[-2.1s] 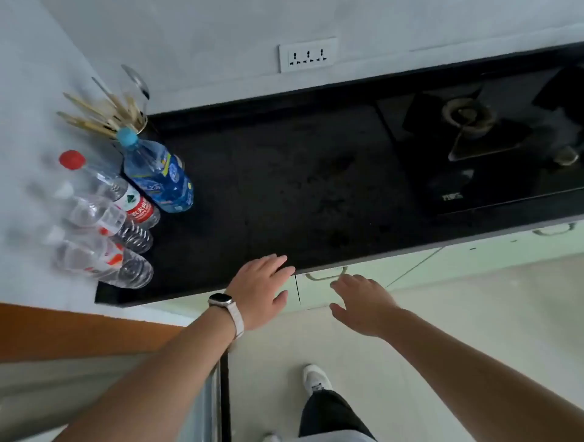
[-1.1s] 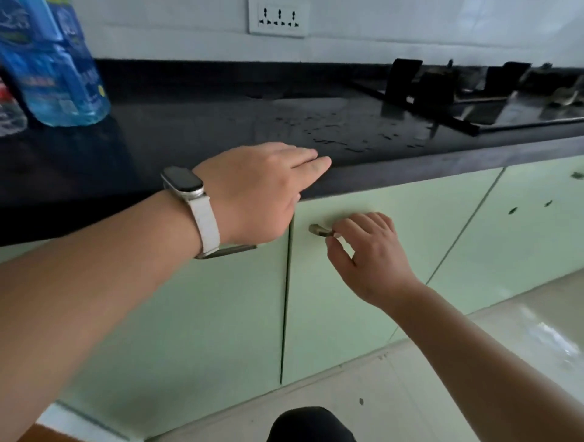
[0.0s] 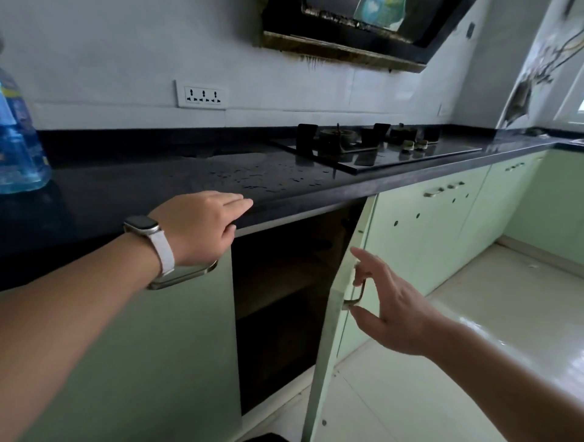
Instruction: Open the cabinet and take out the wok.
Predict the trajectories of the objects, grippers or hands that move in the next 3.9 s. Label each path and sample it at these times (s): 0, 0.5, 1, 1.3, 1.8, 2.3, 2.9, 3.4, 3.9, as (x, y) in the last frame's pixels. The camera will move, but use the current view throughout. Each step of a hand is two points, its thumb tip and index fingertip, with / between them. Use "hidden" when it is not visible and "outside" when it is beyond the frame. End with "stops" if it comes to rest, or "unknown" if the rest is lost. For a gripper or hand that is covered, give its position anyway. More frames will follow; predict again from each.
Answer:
light green cabinet door: (339, 308) (336, 304) (376, 340) (420, 343) (429, 327) (396, 284) stops
right hand: (352, 306)/(346, 253) (326, 313)/(326, 273) (387, 309)/(407, 315) (486, 325)/(483, 320) (516, 329)/(519, 316) (347, 283)/(340, 263) (298, 251)/(297, 234) (294, 261)/(299, 258) (326, 293)/(330, 289)

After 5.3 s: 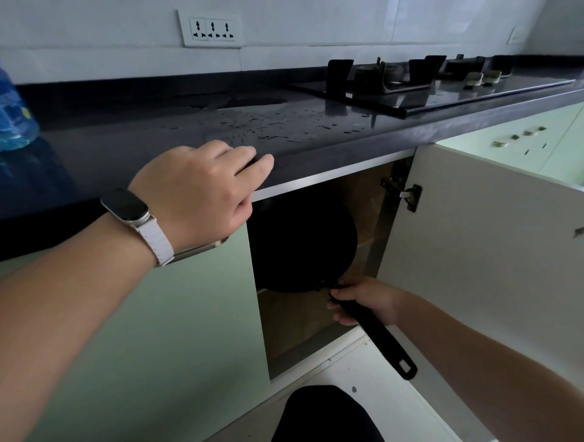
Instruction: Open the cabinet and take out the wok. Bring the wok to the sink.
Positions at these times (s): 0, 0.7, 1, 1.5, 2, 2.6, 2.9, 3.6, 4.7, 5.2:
black wok with long handle: (299, 239) (303, 246) (304, 244) (332, 271) (365, 302) (552, 216) outside outside hidden hidden
left hand: (244, 183)/(264, 157) (243, 183)/(263, 157) (243, 183)/(263, 156) (245, 184)/(264, 156) (245, 179)/(262, 155) (258, 194)/(265, 157) (342, 101)/(310, 95) outside outside outside
right hand: (331, 297)/(329, 292) (319, 295)/(318, 302) (318, 294)/(320, 298) (361, 337)/(363, 343) (423, 401)/(429, 406) outside unknown

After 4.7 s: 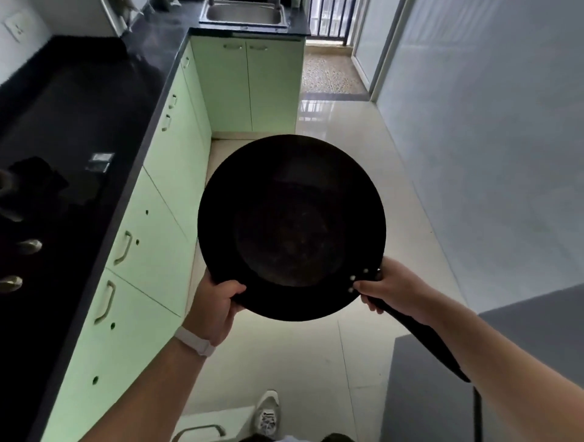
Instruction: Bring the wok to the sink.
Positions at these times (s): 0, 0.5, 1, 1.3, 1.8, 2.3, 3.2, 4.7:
black wok with long handle: (292, 228) (330, 183) (342, 122) (318, 94) (296, 44) (304, 30) outside outside
left hand: (244, 289)/(241, 253) (291, 225)/(289, 200) (310, 164)/(306, 139) (289, 130)/(287, 109) (266, 70)/(267, 55) (279, 46)/(280, 35) (282, 14)/(279, 10) (248, 3)/outside
right hand: (358, 286)/(358, 281) (380, 232)/(379, 228) (389, 166)/(388, 163) (361, 131)/(359, 129) (331, 77)/(330, 77) (332, 60)/(330, 59) (324, 20)/(323, 19) (281, 5)/(281, 5)

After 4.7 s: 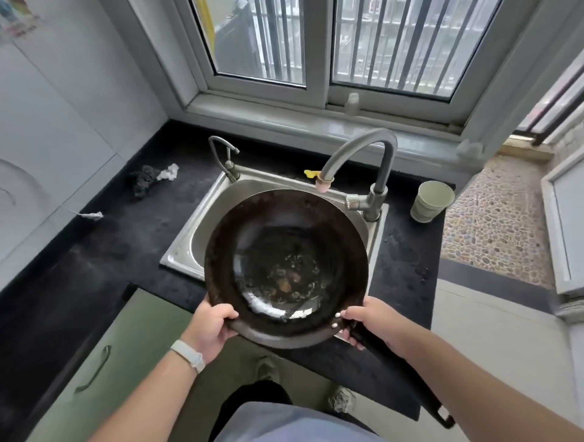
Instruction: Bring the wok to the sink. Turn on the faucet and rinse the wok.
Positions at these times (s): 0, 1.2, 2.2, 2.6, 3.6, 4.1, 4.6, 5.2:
black wok with long handle: (287, 268) (279, 244) (288, 247) (288, 245) (287, 245) (279, 239) (282, 212) (305, 193)
left hand: (235, 317)/(238, 291) (234, 232)/(230, 209) (352, 203)/(353, 205) (346, 206)/(349, 204) (347, 204)/(351, 200) (300, 203)/(303, 195) (229, 228)/(230, 211) (259, 240)/(257, 230)
right hand: (343, 318)/(343, 324) (316, 291)/(317, 297) (328, 293)/(330, 297) (327, 290)/(330, 294) (327, 289)/(328, 292) (324, 282)/(323, 284) (324, 254)/(324, 262) (341, 237)/(340, 238)

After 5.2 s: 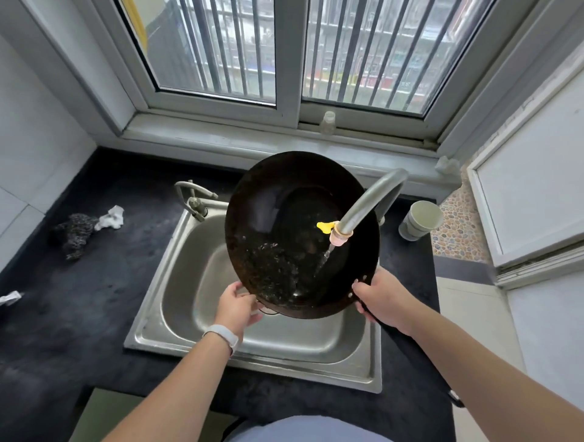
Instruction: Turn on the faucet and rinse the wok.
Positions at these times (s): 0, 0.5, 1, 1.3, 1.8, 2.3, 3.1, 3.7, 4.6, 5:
black wok with long handle: (302, 235) (311, 248) (282, 256) (265, 259) (253, 274) (263, 305) (323, 334) (383, 346) (296, 328) (269, 307)
left hand: (253, 294)/(247, 281) (268, 300)/(268, 290) (227, 304)/(228, 287) (207, 307)/(212, 289) (200, 325)/(199, 303) (205, 348)/(211, 328) (249, 336)/(254, 309) (300, 315)/(309, 297) (217, 321)/(223, 298) (187, 316)/(189, 294)
right hand: (357, 285)/(358, 288) (366, 293)/(363, 292) (339, 305)/(343, 319) (322, 301)/(328, 313) (318, 307)/(323, 315) (324, 336)/(334, 346) (387, 391)/(396, 410) (450, 422)/outside (360, 367)/(374, 390) (334, 339)/(348, 354)

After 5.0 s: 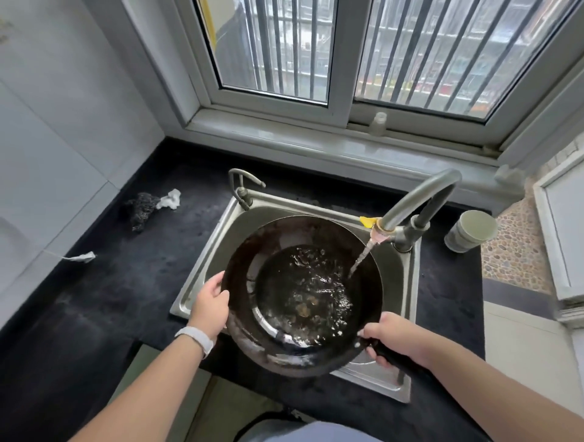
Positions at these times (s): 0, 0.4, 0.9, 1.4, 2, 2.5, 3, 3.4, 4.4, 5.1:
black wok with long handle: (302, 295) (308, 253) (309, 241) (309, 258) (308, 279) (321, 283) (331, 291) (334, 293) (350, 300) (323, 297)
left hand: (226, 293)/(230, 274) (242, 280)/(240, 260) (254, 268)/(252, 251) (260, 233)/(271, 236) (277, 252)/(276, 252) (281, 271)/(279, 270) (280, 254)/(290, 267) (286, 258)/(281, 279) (304, 263)/(288, 265) (271, 265)/(267, 274)
right hand: (364, 336)/(377, 353) (372, 290)/(369, 294) (374, 274)/(364, 273) (367, 284)/(368, 284) (358, 326)/(360, 306) (374, 316)/(375, 313) (374, 321)/(397, 295) (385, 304)/(386, 337) (388, 325)/(400, 338) (357, 314)/(372, 328)

